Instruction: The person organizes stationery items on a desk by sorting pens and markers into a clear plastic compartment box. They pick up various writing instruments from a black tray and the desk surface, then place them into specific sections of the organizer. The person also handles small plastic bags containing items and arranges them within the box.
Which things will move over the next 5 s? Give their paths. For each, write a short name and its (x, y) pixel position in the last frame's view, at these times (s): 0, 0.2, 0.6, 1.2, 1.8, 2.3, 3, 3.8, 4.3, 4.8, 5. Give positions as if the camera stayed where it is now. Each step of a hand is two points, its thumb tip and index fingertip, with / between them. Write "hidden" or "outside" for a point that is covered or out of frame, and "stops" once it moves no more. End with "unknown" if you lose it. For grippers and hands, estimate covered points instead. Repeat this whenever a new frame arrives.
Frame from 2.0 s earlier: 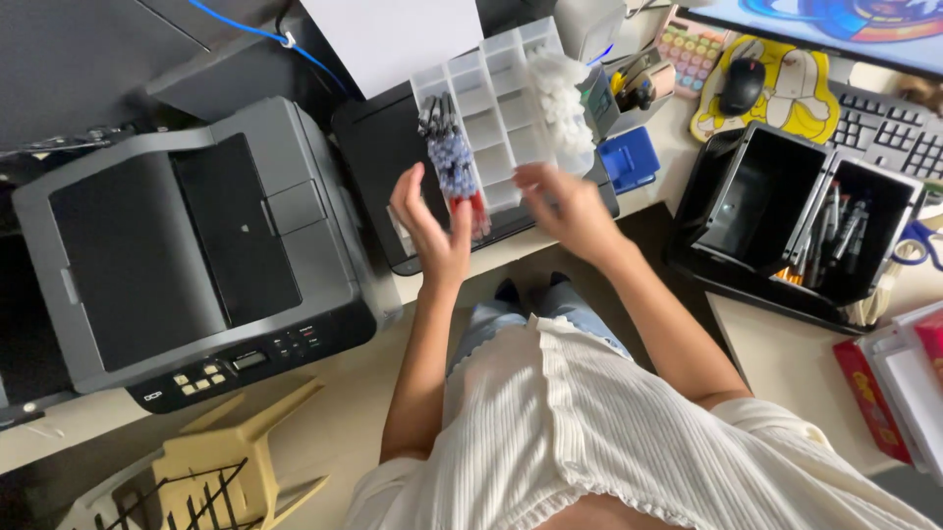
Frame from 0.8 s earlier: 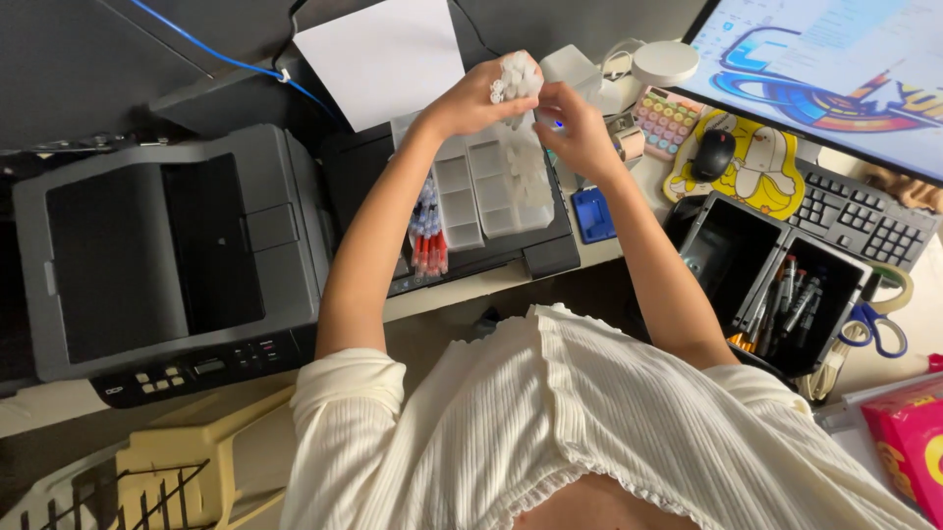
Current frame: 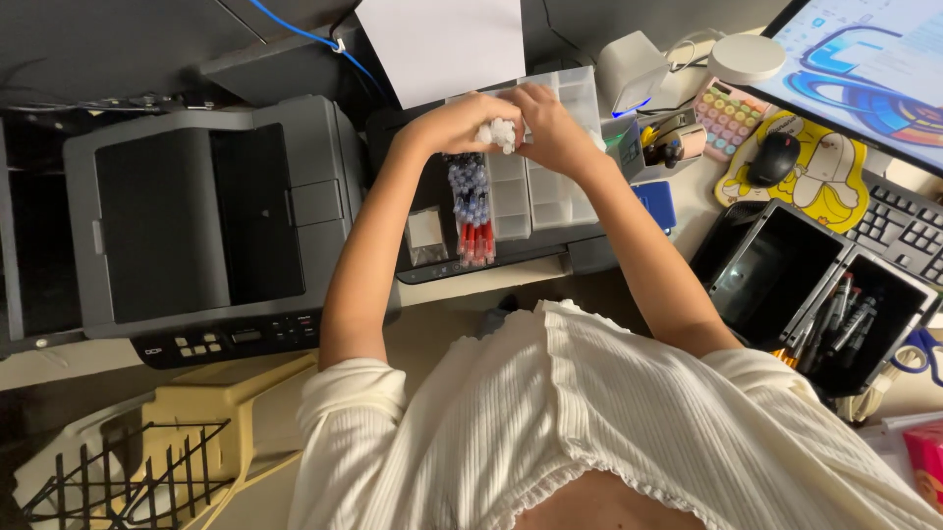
bunch of white pens: (498, 134) (502, 130) (506, 146) (490, 133) (479, 115) (508, 138) (504, 134) (499, 134) (504, 134) (500, 130) (503, 138)
left hand: (504, 156)/(517, 138) (507, 155)/(517, 133) (506, 150)/(502, 130) (495, 133)/(498, 111) (486, 132)/(496, 92) (503, 155)/(510, 118) (478, 97)/(494, 80) (512, 151)/(521, 100) (522, 159)/(516, 102) (514, 163)/(506, 93) (503, 176)/(502, 101)
right hand: (509, 151)/(500, 98) (507, 176)/(491, 80) (491, 153)/(489, 142) (481, 159)/(476, 126) (479, 137)/(472, 109) (508, 184)/(502, 96) (488, 146)/(490, 120) (495, 155)/(494, 118) (512, 153)/(505, 118) (507, 159)/(500, 108) (512, 172)/(503, 112)

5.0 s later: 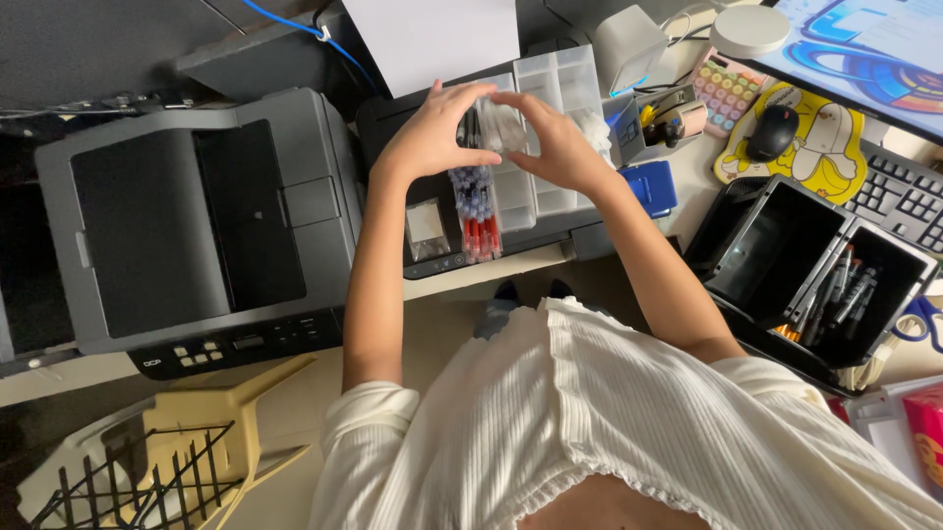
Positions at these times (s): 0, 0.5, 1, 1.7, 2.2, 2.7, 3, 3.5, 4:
white pen: hidden hidden (484, 96) (551, 150) (474, 161) (502, 176) (507, 159) hidden hidden
left hand: (500, 166)/(496, 87) (496, 140)/(486, 123) (494, 151)/(476, 114) (486, 108)/(487, 91) (458, 178)/(460, 152) (493, 198)/(497, 183) (500, 181)/(495, 155) (493, 152)/(495, 115) (490, 143)/(498, 102)
right hand: (510, 161)/(498, 99) (505, 140)/(497, 116) (487, 94)/(486, 81) (576, 140)/(562, 126) (527, 197)/(513, 179) (517, 194)/(509, 170) (527, 156)/(518, 132) (515, 150)/(506, 119) (571, 137)/(571, 105)

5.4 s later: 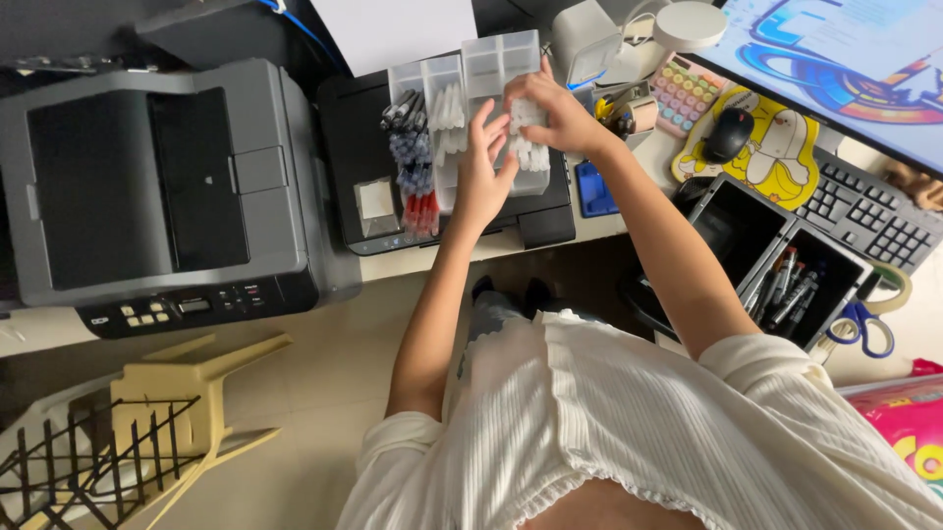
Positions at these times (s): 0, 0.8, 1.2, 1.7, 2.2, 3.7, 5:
bunch of white pens: (526, 130) (497, 144) (513, 169) (461, 165) (438, 175) (384, 162) (385, 162)
left hand: (514, 151)/(489, 101) (528, 138)/(489, 76) (531, 154)/(531, 125) (513, 196)/(502, 168) (467, 175)/(472, 168) (428, 154)/(446, 172) (424, 155)/(437, 165)
right hand: (523, 133)/(510, 105) (500, 162)/(487, 140) (484, 183)/(501, 135) (460, 175)/(439, 147) (466, 137)/(457, 132) (432, 203)/(428, 193) (439, 166)/(429, 160)

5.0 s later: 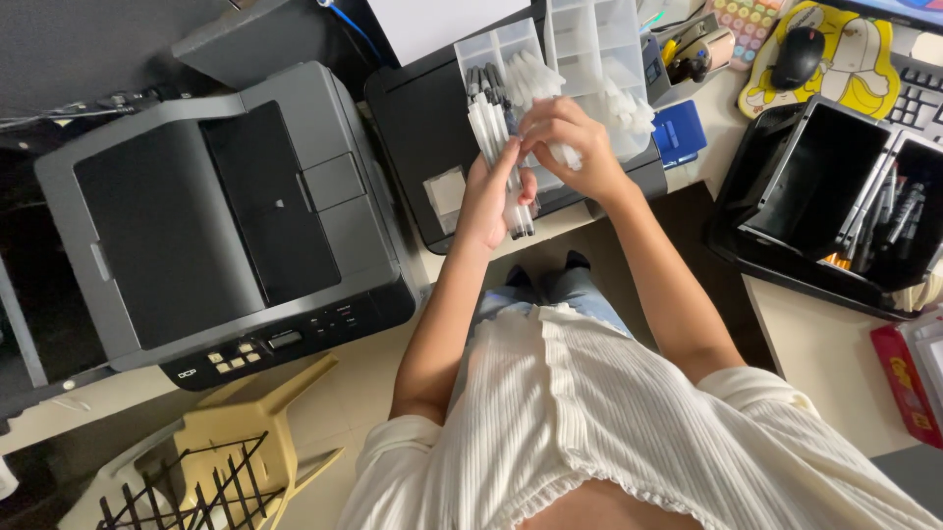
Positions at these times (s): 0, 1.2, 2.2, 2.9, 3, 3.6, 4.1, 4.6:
bunch of white pens: (500, 155) (494, 161) (512, 157) (658, 141) (628, 145) (544, 150) stops
small bunch of white pens: (629, 112) (629, 112) (629, 112) (629, 112) (629, 112) (629, 112) (630, 128) (654, 122)
left hand: (514, 141)/(524, 148) (512, 149)/(535, 133) (526, 149)/(534, 150) (544, 159)/(537, 137) (530, 140)/(523, 122) (528, 129)/(520, 118) (535, 129)/(522, 125) (617, 160)/(610, 114)
right hand: (535, 149)/(530, 145) (525, 90)/(543, 41) (554, 113)/(559, 105) (624, 146)/(634, 130) (599, 145)/(611, 130) (532, 172)/(537, 131) (610, 137)/(605, 113) (612, 147)/(621, 99)

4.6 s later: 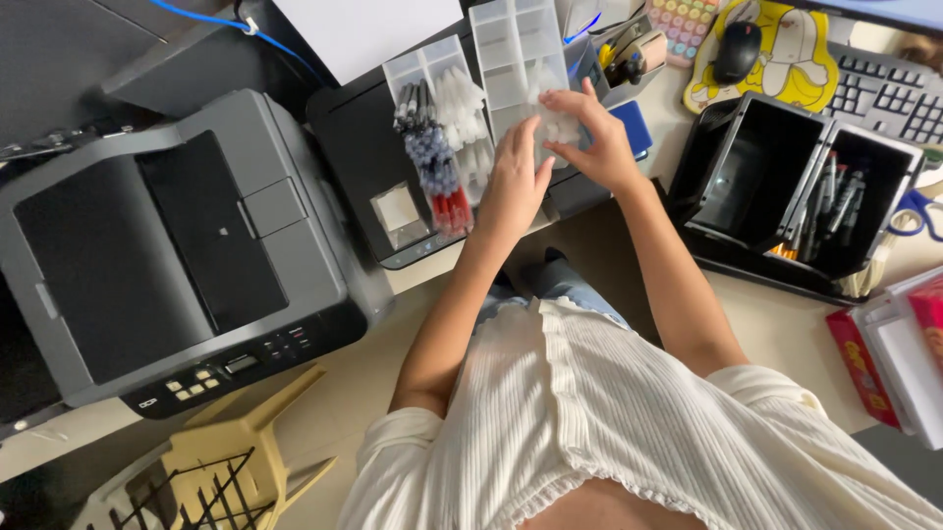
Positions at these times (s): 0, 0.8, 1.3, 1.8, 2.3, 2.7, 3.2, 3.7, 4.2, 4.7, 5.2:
small bunch of white pens: (557, 127) (577, 139) (580, 163) (444, 197) (430, 189) (429, 176) (433, 181) (442, 178) (442, 177) (436, 186) (452, 194)
left hand: (551, 161)/(539, 118) (574, 156)/(554, 95) (563, 155)/(564, 137) (446, 208)/(432, 167) (439, 193)/(429, 165) (439, 191)/(429, 166) (442, 190)/(439, 163) (439, 191)/(441, 163) (440, 202)/(432, 161) (449, 200)/(425, 163) (455, 192)/(443, 182)
right hand: (547, 149)/(550, 103) (578, 153)/(570, 128) (583, 198)/(573, 188) (477, 236)/(451, 224) (461, 227)/(431, 213) (450, 222)/(420, 210) (467, 230)/(440, 226) (463, 222)/(435, 218) (462, 218)/(434, 208) (464, 201)/(440, 177) (462, 190)/(453, 173)

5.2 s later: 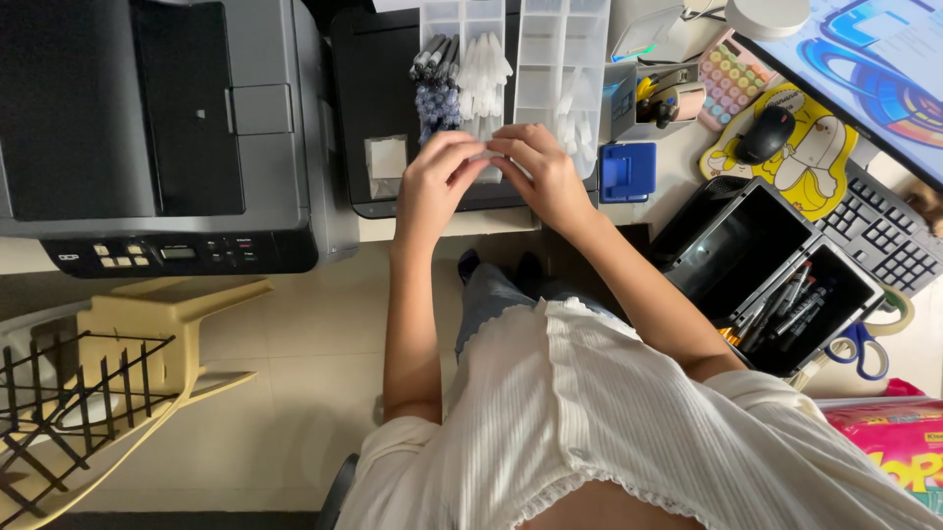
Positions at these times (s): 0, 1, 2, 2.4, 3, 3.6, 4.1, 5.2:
small bunch of white pens: (485, 162) (485, 141) stops
small bunch of white pens: (573, 118) (573, 118) (573, 118) (573, 118) hidden hidden (577, 145) (669, 126)
white pen: (488, 153) (469, 162) hidden hidden hidden hidden hidden hidden
left hand: (488, 161)/(480, 146) (459, 188)/(448, 179) (526, 167)/(520, 146) (561, 153)/(570, 101) (583, 144)/(597, 122) (586, 141)/(591, 123) (586, 157)/(588, 130) (604, 178)/(591, 93)
right hand: (494, 162)/(493, 141) (483, 134)/(493, 118) (607, 112)/(574, 80) (591, 103)/(591, 87) (653, 145)/(666, 132) (632, 143)/(642, 129) (566, 141)/(565, 107) (634, 125)/(637, 125)

